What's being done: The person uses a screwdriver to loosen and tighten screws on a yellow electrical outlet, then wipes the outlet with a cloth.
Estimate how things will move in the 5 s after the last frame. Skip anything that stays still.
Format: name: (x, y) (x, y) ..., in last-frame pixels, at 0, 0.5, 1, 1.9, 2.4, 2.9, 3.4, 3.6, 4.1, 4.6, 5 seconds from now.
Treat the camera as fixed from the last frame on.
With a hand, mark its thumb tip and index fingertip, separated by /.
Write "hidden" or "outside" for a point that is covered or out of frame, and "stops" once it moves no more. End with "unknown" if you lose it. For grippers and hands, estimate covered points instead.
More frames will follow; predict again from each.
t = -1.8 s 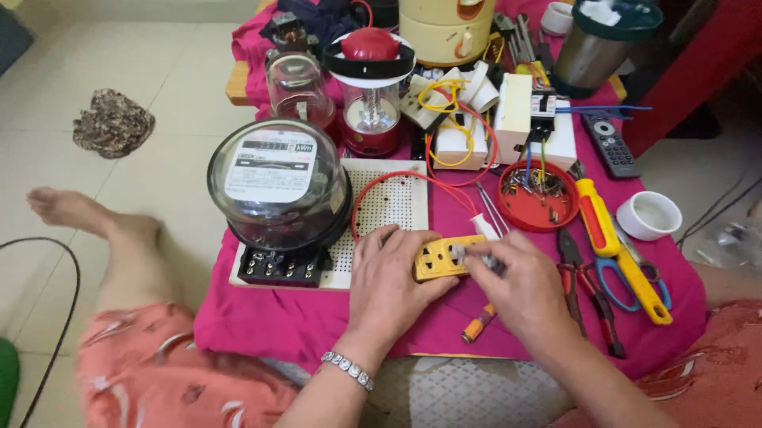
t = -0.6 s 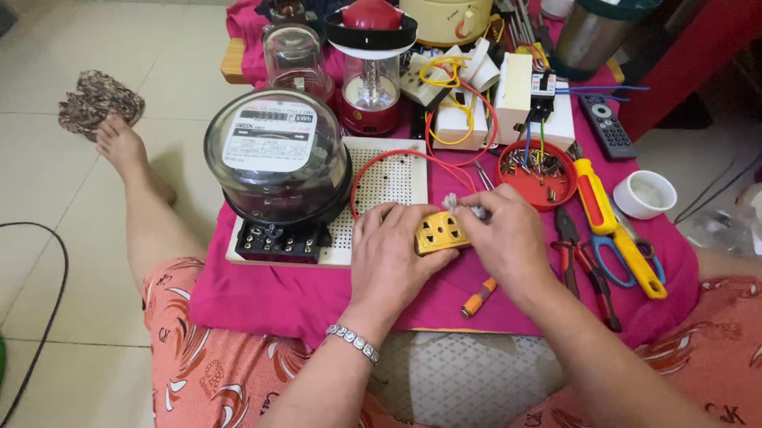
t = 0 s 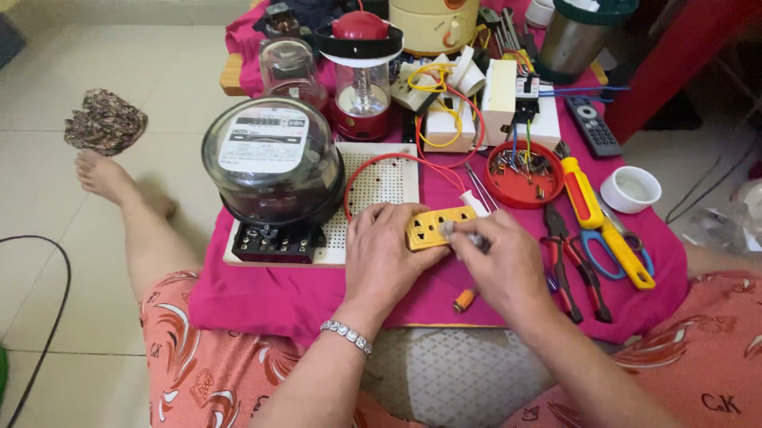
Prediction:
small gray wiping cloth: (460, 234) (470, 240) (444, 232) (489, 241) (473, 236) (488, 240) (471, 234) (488, 233) (457, 242) (475, 249) (478, 239)
left hand: (441, 253)/(427, 212) (444, 252)/(428, 213) (443, 245)/(430, 214) (449, 252)/(429, 211) (448, 252)/(430, 210) (446, 250)/(428, 209) (445, 250)/(427, 208) (439, 258)/(427, 214) (447, 261)/(439, 219) (455, 264)/(438, 222) (451, 259)/(433, 220)
right hand: (457, 244)/(455, 233) (471, 248)/(469, 239) (443, 239)/(441, 231) (486, 248)/(484, 237) (470, 244)/(471, 235) (487, 246)/(486, 241) (469, 240)/(468, 231) (485, 241)/(485, 230) (459, 254)/(457, 241) (476, 261)/(473, 250) (477, 250)/(476, 240)

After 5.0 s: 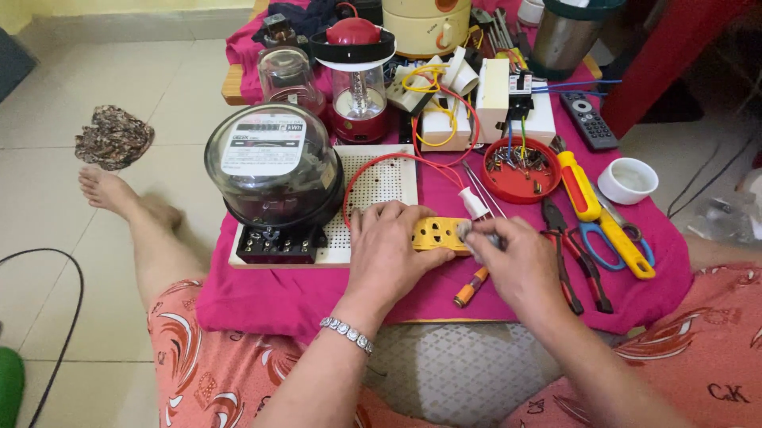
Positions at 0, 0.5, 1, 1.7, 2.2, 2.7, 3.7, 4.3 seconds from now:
small gray wiping cloth: (474, 234) (472, 203) (469, 216) (470, 224) (469, 212) (458, 210) (475, 194) (457, 218)
left hand: (447, 254)/(430, 217) (450, 253)/(431, 216) (450, 253)/(431, 217) (451, 253)/(432, 217) (449, 254)/(433, 217) (450, 254)/(432, 216) (442, 250)/(439, 192) (444, 252)/(427, 218)
right hand: (473, 246)/(472, 235) (470, 218)/(468, 205) (474, 227)/(470, 218) (469, 237)/(467, 227) (468, 223)/(470, 218) (458, 220)/(458, 212) (484, 204)/(480, 182) (457, 228)/(455, 218)

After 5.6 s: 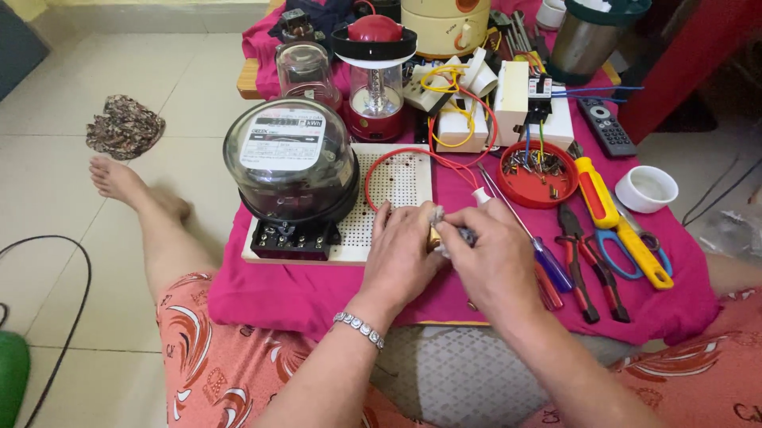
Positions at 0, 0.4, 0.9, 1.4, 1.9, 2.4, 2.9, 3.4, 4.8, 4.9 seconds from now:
yellow electrical outlet: (435, 234) (456, 231) (457, 231) (457, 229) (465, 228) (458, 226) (449, 219) (450, 220) (484, 225) (493, 226)
small gray wiping cloth: (446, 231) (491, 225) (495, 223) (499, 218) (513, 228) (475, 234) (441, 239) (447, 239) (510, 223) (509, 224)
left hand: (448, 251)/(437, 227) (455, 254)/(440, 225) (455, 254)/(438, 226) (455, 252)/(437, 222) (460, 251)/(441, 222) (458, 250)/(441, 220) (446, 246)/(440, 218) (446, 251)/(440, 221) (483, 244)/(475, 208) (482, 243)/(481, 212)
right hand: (442, 231)/(444, 224) (488, 222)/(493, 219) (496, 219)/(501, 216) (499, 216)/(502, 214) (515, 227)/(516, 217) (482, 234)/(480, 222) (450, 240)/(442, 229) (456, 236)/(448, 225) (521, 225)/(520, 216) (519, 226)/(519, 216)

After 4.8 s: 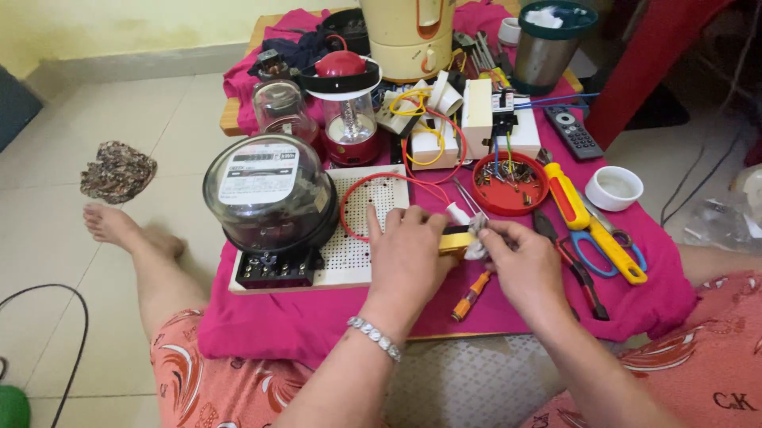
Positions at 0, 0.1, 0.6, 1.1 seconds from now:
yellow electrical outlet: (452, 240) (462, 241) (474, 211) (467, 223)
small gray wiping cloth: (477, 237) (476, 237) (501, 207) (490, 218)
left hand: (453, 259)/(443, 225) (454, 257)/(449, 228) (489, 230)/(475, 198) (483, 237)/(472, 209)
right hand: (487, 238)/(487, 229) (485, 239)/(486, 229) (510, 209)/(505, 196) (500, 218)/(495, 205)

